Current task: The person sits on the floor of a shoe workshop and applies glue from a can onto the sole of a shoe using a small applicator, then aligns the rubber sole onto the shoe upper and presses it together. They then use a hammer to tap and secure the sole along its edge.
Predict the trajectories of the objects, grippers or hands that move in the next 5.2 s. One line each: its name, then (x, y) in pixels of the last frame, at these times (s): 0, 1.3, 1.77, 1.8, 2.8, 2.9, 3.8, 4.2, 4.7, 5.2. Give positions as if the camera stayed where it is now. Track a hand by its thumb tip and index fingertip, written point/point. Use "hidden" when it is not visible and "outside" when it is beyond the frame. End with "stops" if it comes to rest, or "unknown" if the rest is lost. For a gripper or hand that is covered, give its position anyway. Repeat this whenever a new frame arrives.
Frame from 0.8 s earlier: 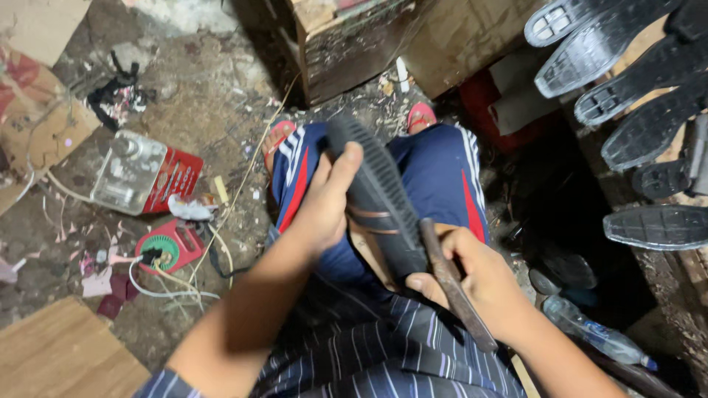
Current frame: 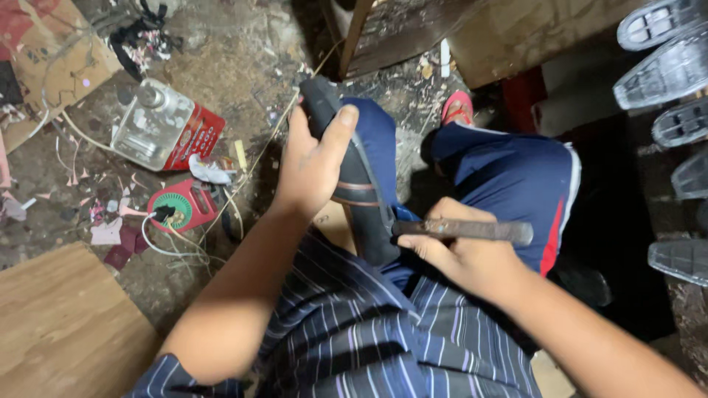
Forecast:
black shoe on a wooden last: (352, 177) (362, 176) (376, 202) (376, 203) (383, 204) (380, 202) (389, 201) (386, 200) (390, 198) (388, 190)
cobbler's hammer with long metal head: (459, 230) (457, 188) (452, 193) (451, 189) (468, 205) (465, 220) (492, 171) (484, 186) (494, 150) (489, 143)
left hand: (345, 114)/(337, 107) (352, 108)/(337, 103) (364, 135)/(376, 125) (366, 135)/(376, 125) (383, 109)/(396, 126) (382, 108)/(394, 121) (395, 99)/(405, 115) (385, 91)/(400, 110) (390, 87)/(401, 120) (385, 82)/(398, 129)
right hand: (408, 245)/(437, 242) (405, 217)/(429, 212) (411, 222)/(429, 213) (410, 219)/(427, 211) (408, 207)/(441, 209) (405, 212)/(445, 216) (425, 195)/(465, 196) (424, 190)/(446, 198) (427, 168)/(463, 174) (428, 154)/(453, 165)

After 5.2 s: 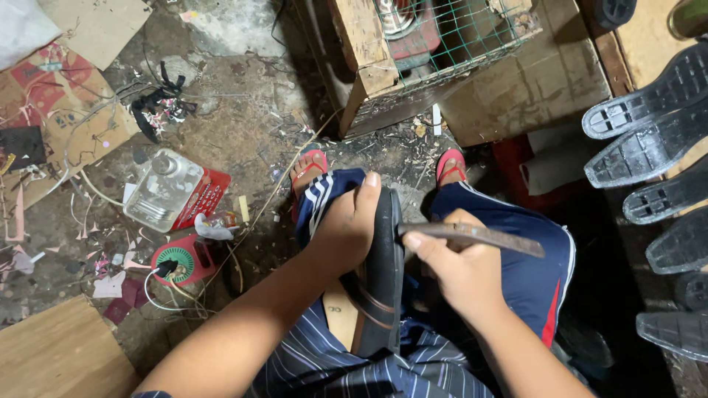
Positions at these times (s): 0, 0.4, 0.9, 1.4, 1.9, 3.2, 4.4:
black shoe on a wooden last: (377, 272) (376, 273) (441, 289) (443, 331) (356, 338) (368, 218) (378, 239)
cobbler's hammer with long metal head: (467, 233) (458, 186) (566, 322) (567, 365) outside (450, 339) (425, 342)
left hand: (373, 178)/(386, 212) (374, 186)/(385, 199) (454, 339)/(447, 239) (445, 364)/(455, 295) (330, 309)/(316, 269) (372, 250)/(395, 245) (327, 201)/(347, 188)
right hand: (413, 241)/(436, 250) (405, 212)/(424, 213) (496, 329)/(518, 331) (486, 355)/(520, 371) outside (391, 328)/(421, 333) (390, 341)/(416, 310)

